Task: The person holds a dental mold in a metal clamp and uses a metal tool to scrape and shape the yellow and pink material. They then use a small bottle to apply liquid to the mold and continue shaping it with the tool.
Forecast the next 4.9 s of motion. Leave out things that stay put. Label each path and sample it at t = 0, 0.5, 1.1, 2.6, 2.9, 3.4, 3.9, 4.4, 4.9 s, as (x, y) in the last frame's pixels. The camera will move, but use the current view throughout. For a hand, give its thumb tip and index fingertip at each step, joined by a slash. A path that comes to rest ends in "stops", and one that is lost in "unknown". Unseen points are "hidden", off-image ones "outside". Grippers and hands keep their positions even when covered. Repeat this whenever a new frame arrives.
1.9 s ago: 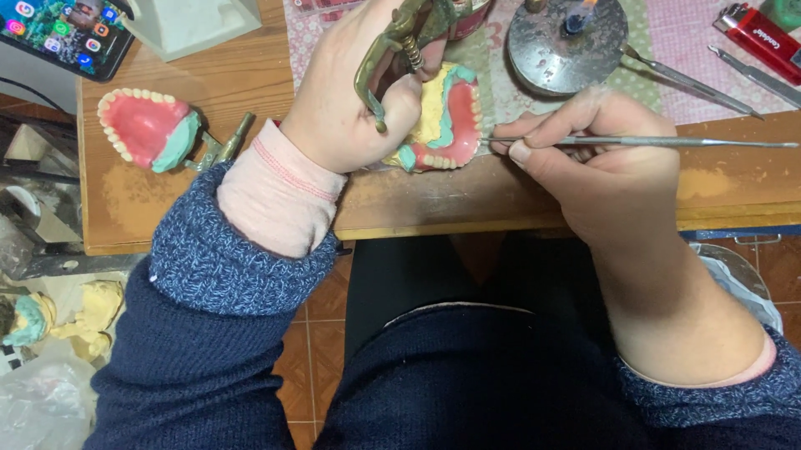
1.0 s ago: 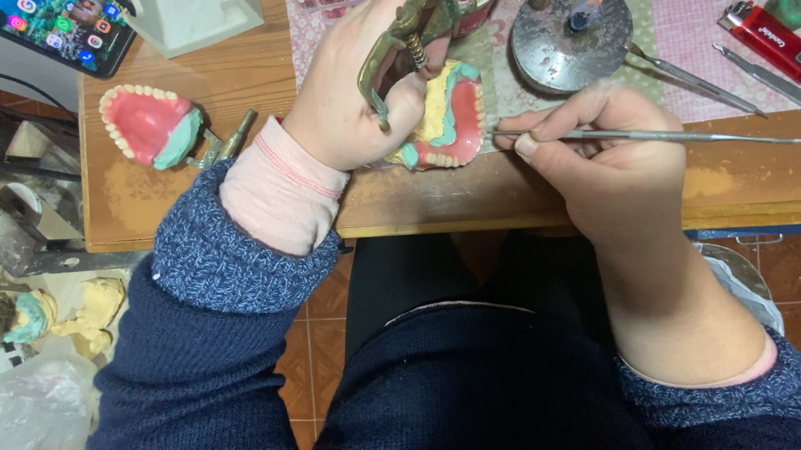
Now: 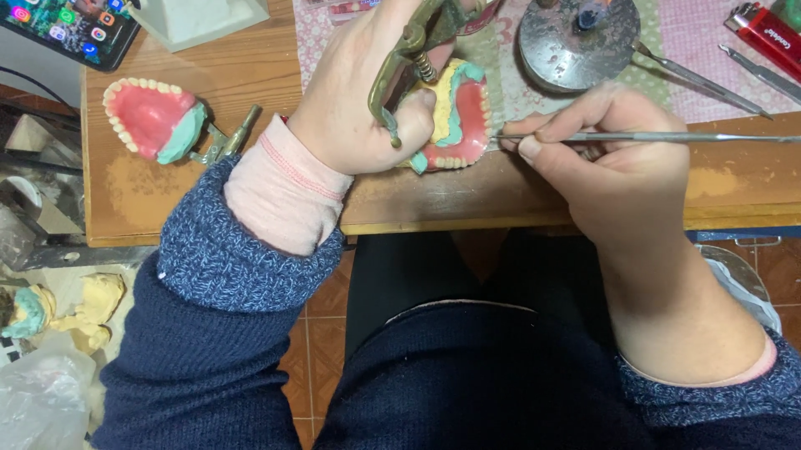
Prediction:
dental mold in brass clamp: (436, 95) (433, 97) (428, 128) (426, 141) stops
long metal wax carving tool: (647, 138) (643, 138) (643, 132) (632, 142) stops
left hand: (417, 93)/outside (408, 94)/(433, 1) (441, 147)/(437, 47) (435, 147)/(425, 59) (429, 147)/(426, 58) (444, 146)/(423, 58) (448, 148)/(425, 56) (428, 148)/(424, 60) (431, 149)/(422, 57)
right hand: (532, 142)/(551, 147) (527, 139)/(546, 140) (532, 143)/(549, 144) (524, 144)/(539, 150) (525, 146)/(542, 156) (522, 141)/(539, 146) (521, 145)/(535, 150) (521, 149)/(535, 157) (523, 146)/(540, 155)

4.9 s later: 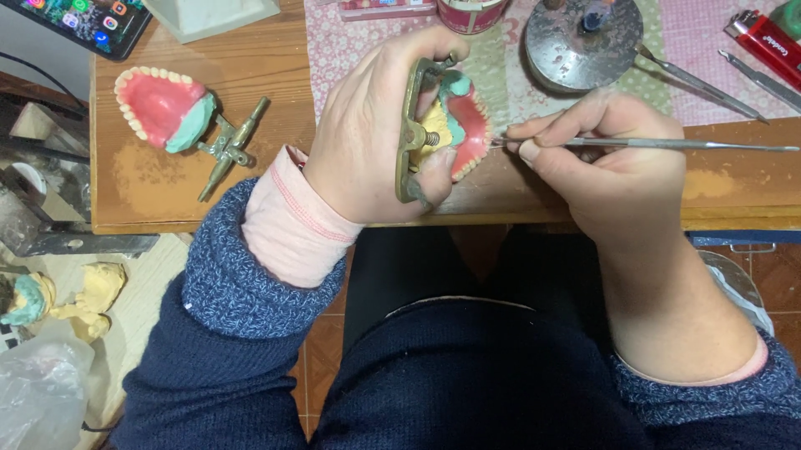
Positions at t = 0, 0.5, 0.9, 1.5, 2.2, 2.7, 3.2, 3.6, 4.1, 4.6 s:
dental mold in brass clamp: (437, 134) (424, 162) (428, 176) stops
long metal wax carving tool: (646, 143) (648, 141) (625, 154) (627, 153) (630, 149) stops
left hand: (442, 143)/(438, 49) (436, 172)/(409, 102) (440, 178)/(414, 126) (445, 180)/(418, 125) (444, 183)/(426, 124) (444, 186)/(423, 129) (440, 191)/(426, 132) (441, 186)/(424, 131) stops
right hand: (532, 143)/(550, 153) (536, 146)/(559, 144) (519, 156)/(537, 159) (522, 158)/(541, 162) (521, 158)/(542, 162) (521, 161)/(541, 166) (522, 161)/(543, 166) (520, 162)/(540, 167) (524, 161)/(542, 164) (522, 156)/(543, 161)

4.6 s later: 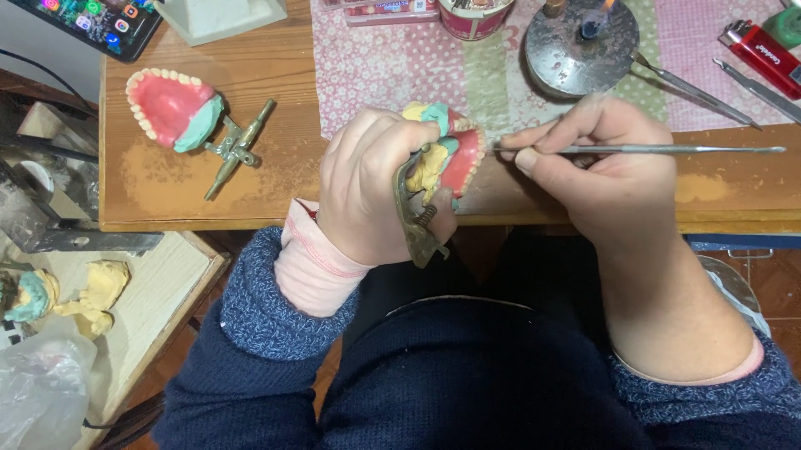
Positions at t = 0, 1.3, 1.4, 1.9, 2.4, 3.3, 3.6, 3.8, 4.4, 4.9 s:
dental mold in brass clamp: (429, 174) (443, 111) (442, 112) (442, 114) (442, 114) (443, 118) (443, 119) (441, 119) (443, 133) (441, 143)
long metal wax carving tool: (636, 149) (645, 134) (643, 133) (641, 140) (640, 140) (639, 143) (640, 140) (641, 140) (628, 143) (632, 137)
left hand: (445, 182)/(428, 127) (423, 130)/(446, 17) (423, 129)/(445, 20) (435, 130)/(445, 28) (431, 128)/(449, 29) (445, 137)/(454, 27) (432, 135)/(453, 30) (435, 135)/(458, 18) (445, 145)/(464, 42) (449, 153)/(468, 56)
right hand: (525, 156)/(545, 160) (546, 128)/(571, 127) (545, 128)/(569, 126) (538, 131)/(561, 137) (538, 133)/(563, 136) (539, 132)/(561, 134) (540, 132)/(562, 134) (537, 137)/(560, 138) (526, 151)/(546, 151) (529, 151)/(546, 150)

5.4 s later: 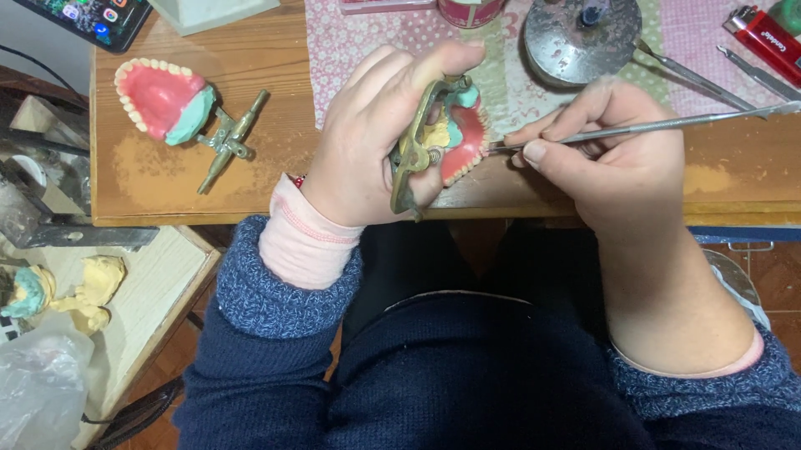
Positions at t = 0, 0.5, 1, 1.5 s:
dental mold in brass clamp: (434, 139) (364, 104) (367, 100) (371, 107)
long metal wax carving tool: (642, 127) (631, 143) (636, 132) (668, 124)
left hand: (438, 148)/(461, 56) (362, 116)/(333, 23) (363, 111)/(338, 22) (372, 115)/(339, 24)
right hand: (538, 147)/(558, 142) (531, 149)/(548, 152) (534, 144)/(549, 144) (563, 135)/(583, 139)

